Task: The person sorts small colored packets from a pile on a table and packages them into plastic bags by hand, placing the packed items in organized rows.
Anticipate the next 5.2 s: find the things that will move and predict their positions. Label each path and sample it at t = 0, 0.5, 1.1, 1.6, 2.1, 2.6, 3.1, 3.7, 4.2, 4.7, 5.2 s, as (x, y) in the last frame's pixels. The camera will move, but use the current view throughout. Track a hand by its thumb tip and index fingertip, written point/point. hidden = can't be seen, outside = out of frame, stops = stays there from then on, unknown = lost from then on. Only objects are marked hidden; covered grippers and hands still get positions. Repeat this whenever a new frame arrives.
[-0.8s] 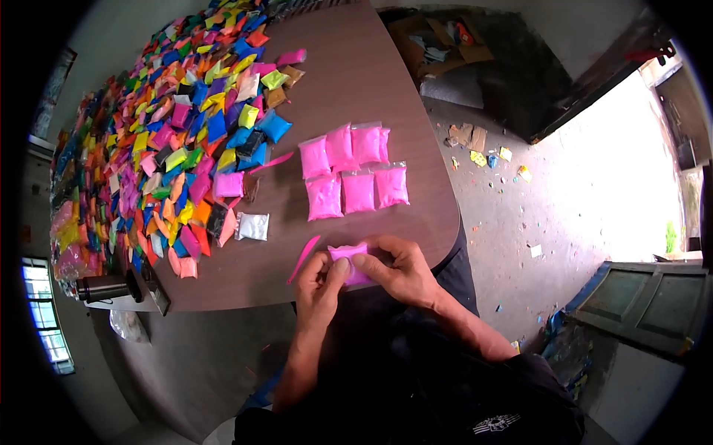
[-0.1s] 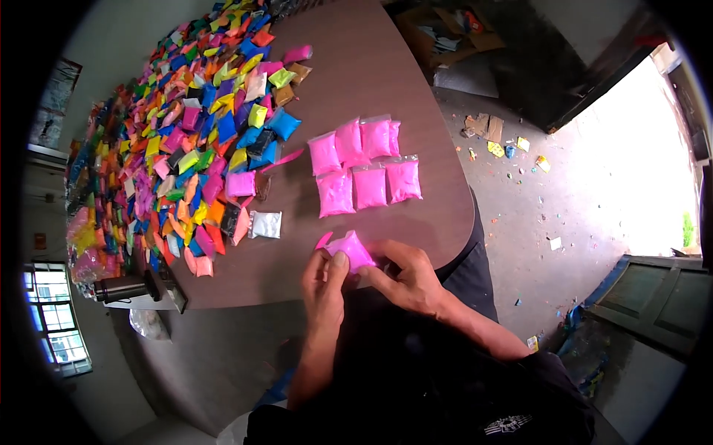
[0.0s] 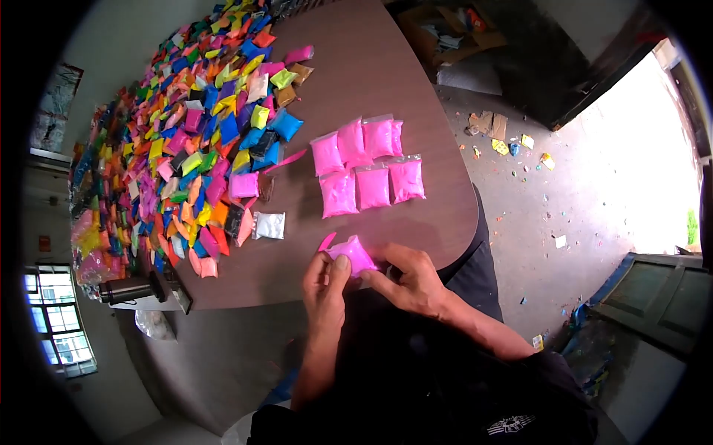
purplish-pink packet: (353, 256) (299, 247) (226, 244) (224, 212) stops
left hand: (341, 257)/(347, 255) (278, 242)/(283, 233) (211, 239)/(218, 240) (198, 211)/(200, 209) (197, 205)/(195, 205) (201, 131)/(198, 124) (207, 103)/(208, 83) (162, 126)/(155, 123) (164, 134)/(159, 129) (153, 130)/(155, 127) (152, 137)/(151, 142)
right hand: (367, 273)/(366, 252) (370, 275)/(367, 255) (388, 262)/(379, 255) (390, 250)/(379, 245) (386, 250)/(379, 245) (386, 251)/(381, 244) (375, 221)/(373, 203) (372, 209)/(369, 193) (371, 206)/(368, 190) (373, 211)/(371, 196) (373, 214)/(372, 199)

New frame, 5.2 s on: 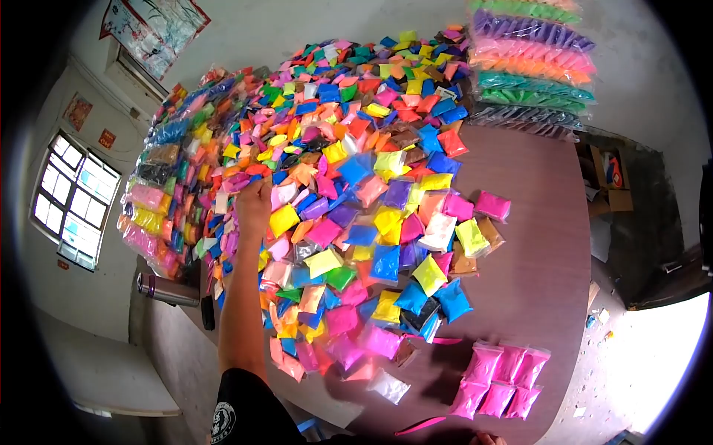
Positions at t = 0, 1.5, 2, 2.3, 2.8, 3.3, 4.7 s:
left hand: (271, 183)/(268, 185) (318, 341)/(325, 329) (311, 303)/(307, 289) (298, 226)/(297, 218) (289, 271)/(290, 266) (299, 303)/(296, 295) (251, 356)/(246, 350)
right hand: (482, 414)/(489, 405) (477, 429)/(483, 422) (471, 409)/(475, 402) (469, 398)/(473, 390) (471, 406)/(474, 399) (471, 411)/(474, 404) (472, 441)/(474, 437)

